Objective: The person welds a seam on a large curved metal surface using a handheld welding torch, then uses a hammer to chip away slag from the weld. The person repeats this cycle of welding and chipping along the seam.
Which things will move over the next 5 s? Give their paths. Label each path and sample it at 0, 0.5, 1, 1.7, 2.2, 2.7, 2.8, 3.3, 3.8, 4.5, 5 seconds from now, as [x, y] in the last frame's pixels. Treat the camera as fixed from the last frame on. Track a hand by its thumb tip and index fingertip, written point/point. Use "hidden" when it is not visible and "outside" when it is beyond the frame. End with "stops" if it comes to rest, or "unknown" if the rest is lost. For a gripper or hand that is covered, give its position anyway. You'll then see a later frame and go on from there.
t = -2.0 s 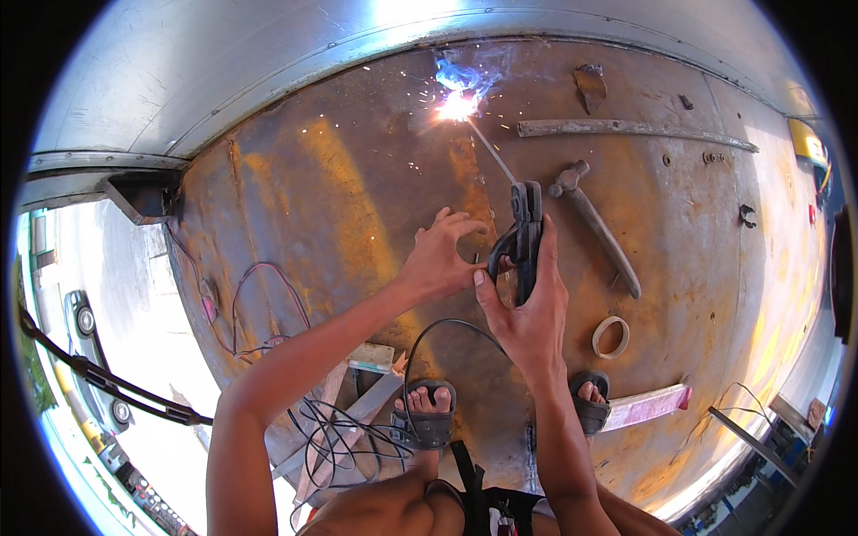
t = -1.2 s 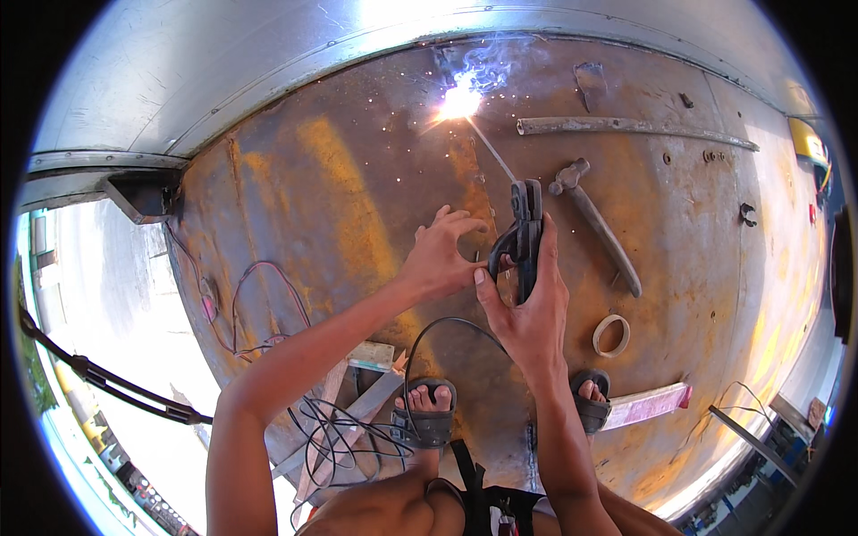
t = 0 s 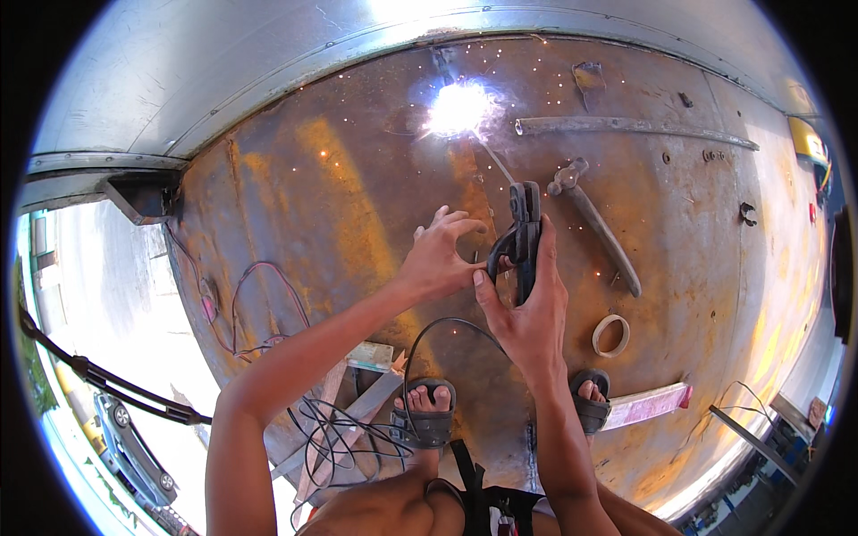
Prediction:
black electrode holder with welding rod: [524, 241] [524, 241] [524, 242] [524, 244] [523, 244] [536, 244] [548, 247] [462, 259] [440, 286] [454, 298] [456, 298]
ball-peen hammer: [593, 217] [593, 217] [593, 217] [593, 217] [593, 217] [593, 217] [593, 217] [593, 217] [588, 208] [517, 139] [517, 167]
left hand: [497, 272]/[477, 226] [495, 273]/[478, 227] [496, 273]/[478, 226] [496, 273]/[479, 227] [493, 272]/[477, 227] [501, 269]/[477, 228] [513, 260]/[498, 230] [480, 269]/[486, 253] [467, 303]/[461, 290] [476, 315]/[469, 305] [474, 319]/[469, 304]
right hand: [481, 275]/[547, 217] [482, 275]/[547, 216] [481, 275]/[547, 217] [482, 276]/[546, 218] [482, 276]/[547, 218] [486, 277]/[560, 220] [494, 277]/[575, 225] [473, 317]/[520, 225] [608, 251]/[620, 241] [524, 157]/[531, 177] [527, 181]/[525, 209]

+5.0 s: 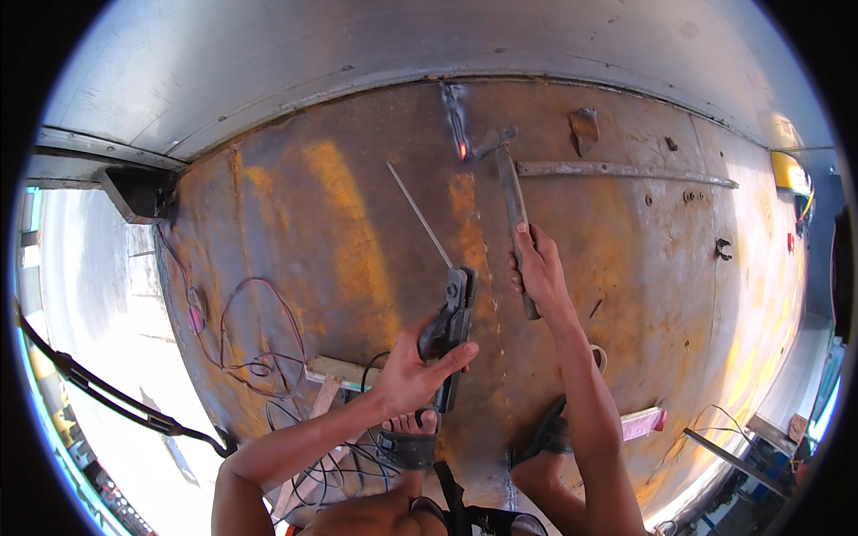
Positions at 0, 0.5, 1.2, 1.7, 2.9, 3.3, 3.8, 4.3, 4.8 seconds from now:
ball-peen hammer: [515, 208] [500, 171] [509, 169] [503, 170] [504, 182] [525, 180] [496, 213] [525, 201] [517, 206]
left hand: [471, 347]/[464, 333] [475, 345]/[463, 333] [487, 346]/[473, 334] [484, 347]/[469, 334] [488, 353]/[474, 336] [491, 349]/[474, 339] [485, 344]/[472, 333] [488, 351]/[472, 335] [491, 350]/[477, 333]
right hand: [522, 221]/[517, 247] [507, 173]/[496, 202] [510, 173]/[497, 204] [503, 172]/[496, 206] [514, 182]/[503, 215] [525, 185]/[509, 220] [505, 219]/[490, 248] [520, 210]/[503, 238] [520, 214]/[504, 244]

